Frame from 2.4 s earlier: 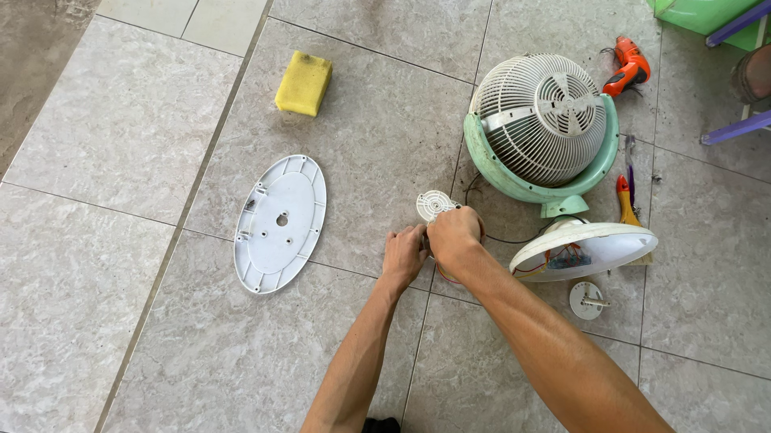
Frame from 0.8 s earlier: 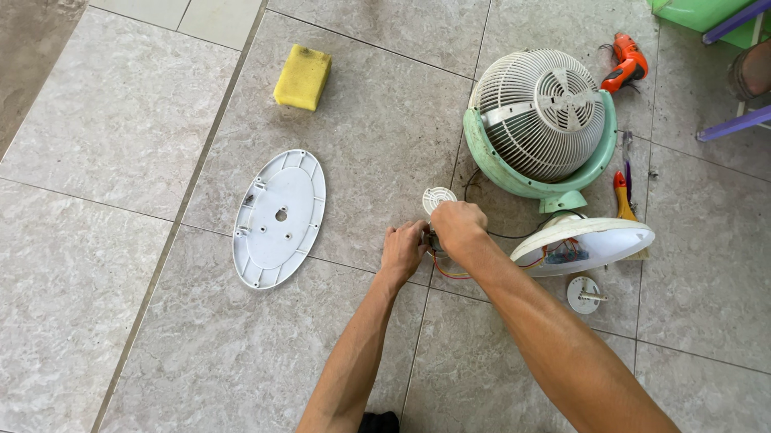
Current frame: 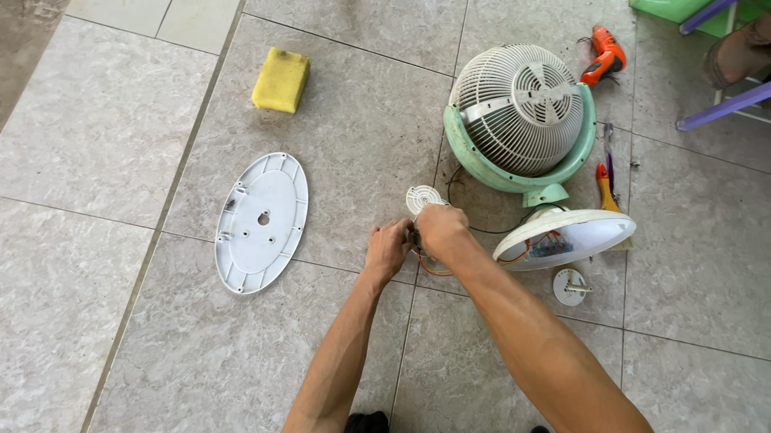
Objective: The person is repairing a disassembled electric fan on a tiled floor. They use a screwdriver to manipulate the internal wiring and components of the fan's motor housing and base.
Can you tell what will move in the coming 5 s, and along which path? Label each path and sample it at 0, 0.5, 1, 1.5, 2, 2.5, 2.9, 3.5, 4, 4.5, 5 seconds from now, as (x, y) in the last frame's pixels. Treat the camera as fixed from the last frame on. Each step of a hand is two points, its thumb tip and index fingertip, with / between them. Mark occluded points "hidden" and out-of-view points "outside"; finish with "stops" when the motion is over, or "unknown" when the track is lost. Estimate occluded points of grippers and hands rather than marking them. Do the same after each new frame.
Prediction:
small motor assembly with white gear: (419, 207) (417, 205) (415, 203) (420, 203) (422, 208) (434, 229) (451, 232) (454, 234) (429, 221) (385, 223) (389, 217)
screwdriver with black and red handle: hidden hidden hidden hidden hidden (468, 251) (492, 270) (501, 274) (475, 261) (475, 249) (520, 223)
left hand: (411, 243)/(411, 230) (409, 244)/(409, 232) (407, 246)/(408, 233) (409, 246)/(408, 232) (409, 247)/(409, 228) (421, 253)/(414, 240) (449, 258)/(432, 249) (444, 261)/(431, 249) (430, 246)/(416, 240) (398, 244)/(375, 241) (454, 241)/(445, 238)
right hand: (436, 253)/(434, 232) (425, 239)/(430, 232) (422, 240)/(429, 229) (427, 242)/(432, 234) (427, 247)/(431, 238) (465, 264)/(480, 250) (492, 280)/(505, 271) (498, 288)/(505, 283) (476, 275)/(485, 262) (471, 262)/(479, 253) (508, 228)/(517, 217)

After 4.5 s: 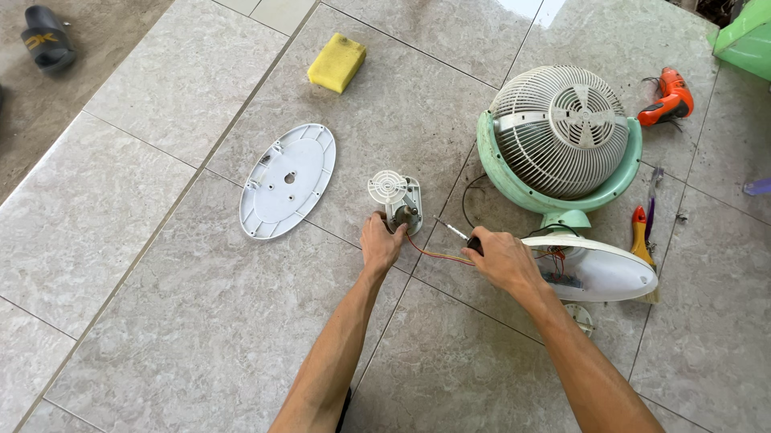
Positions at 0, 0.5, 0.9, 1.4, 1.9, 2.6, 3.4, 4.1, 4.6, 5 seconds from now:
small motor assembly with white gear: (398, 202) (402, 196) (402, 196) (402, 196) (402, 196) (403, 199) (429, 211) (420, 200) (439, 215) (446, 222)
screwdriver with black and red handle: (472, 242) (527, 230) (527, 230) (536, 237) (493, 237) (450, 243) (463, 231) (475, 242) (475, 219) (481, 220)
left hand: (405, 225)/(386, 217) (457, 233)/(449, 228) (475, 217)/(485, 208) (477, 217)/(485, 211) (442, 221)/(438, 219) (403, 214)/(407, 208) (447, 220)/(449, 217) (464, 202)/(461, 199) (458, 200)/(462, 197) (464, 204)/(470, 206)
right hand: (464, 252)/(476, 247) (512, 231)/(526, 225) (513, 230)/(520, 227) (522, 237)/(526, 236) (479, 237)/(486, 233) (438, 247)/(447, 246) (453, 230)/(468, 225) (456, 237)/(471, 240) (446, 213)/(472, 218) (452, 215)/(478, 220)

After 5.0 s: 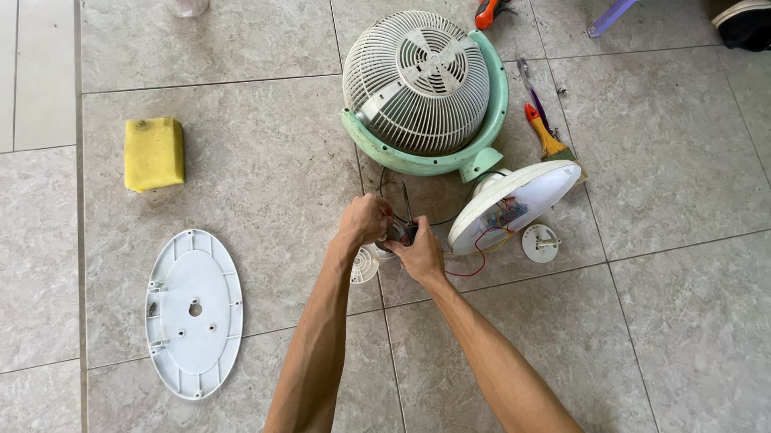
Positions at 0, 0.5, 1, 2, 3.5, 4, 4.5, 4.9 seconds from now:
screwdriver with black and red handle: (411, 229) (407, 232) (432, 225) (414, 225) (412, 227) (404, 226) hidden hidden
left hand: (385, 219)/(391, 216) (385, 218)/(390, 216) (395, 240)/(392, 211) (386, 245)/(389, 222) stops
right hand: (382, 243)/(408, 229) (388, 244)/(406, 228) (439, 235)/(437, 226) (434, 228)/(428, 226) (434, 226)/(429, 226) (425, 219)/(414, 205) (397, 214)/(395, 206) (395, 218)/(393, 210)

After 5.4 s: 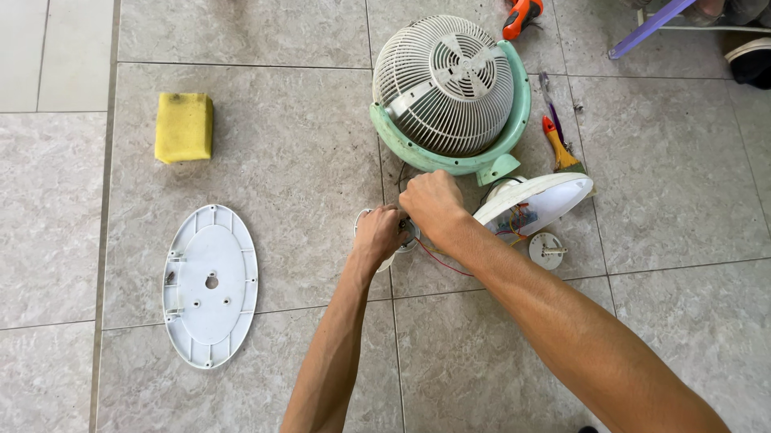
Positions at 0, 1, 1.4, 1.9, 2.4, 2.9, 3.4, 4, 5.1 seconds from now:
small motor assembly with white gear: (399, 237) (398, 232) (400, 233) (384, 232) (370, 228) stops
screwdriver with black and red handle: hidden (498, 221) (453, 259) hidden hidden hidden hidden hidden hidden
left hand: (404, 235)/(406, 219) (404, 232)/(401, 218) (400, 227)/(401, 218) (408, 234)/(402, 220) (409, 249)/(404, 220) stops
right hand: (424, 210)/(425, 208) (432, 213)/(433, 210) (438, 221)/(440, 221) (426, 226)/(427, 219) (415, 220)/(413, 212) (424, 218)/(422, 214) (428, 219)/(430, 215) (425, 220)/(417, 195) (424, 226)/(425, 225)

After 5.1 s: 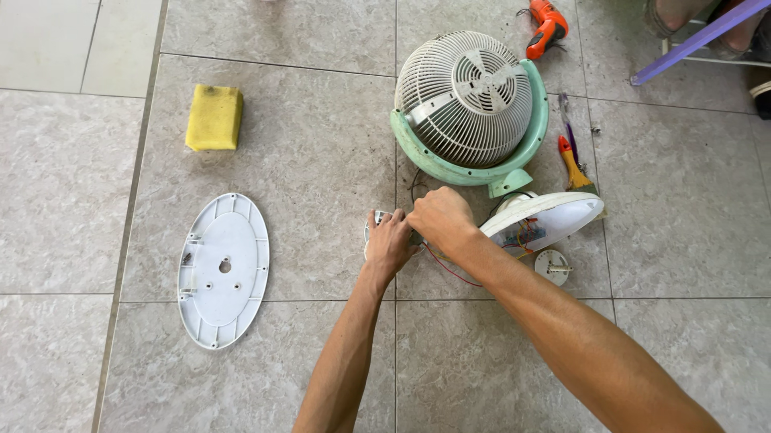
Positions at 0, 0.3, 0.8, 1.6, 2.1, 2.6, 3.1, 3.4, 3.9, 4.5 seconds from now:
screwdriver with black and red handle: hidden hidden hidden (508, 267) outside outside outside outside stops
left hand: (417, 250)/(411, 222) (418, 251)/(412, 221) (418, 251)/(413, 223) (405, 236)/(410, 219) (467, 242)/(470, 216) (589, 262)/(586, 252) (572, 268)/(579, 260) (562, 270)/(572, 261) (578, 270)/(584, 255) (571, 267)/(575, 249)
right hand: (432, 228)/(434, 227) (431, 221)/(426, 212) (427, 218)/(424, 213) (453, 226)/(453, 223) (575, 242)/(579, 226) (632, 266)/(636, 258) (618, 276)/(631, 272) (603, 258)/(619, 247) (593, 237)/(599, 227) (583, 245)/(584, 242)

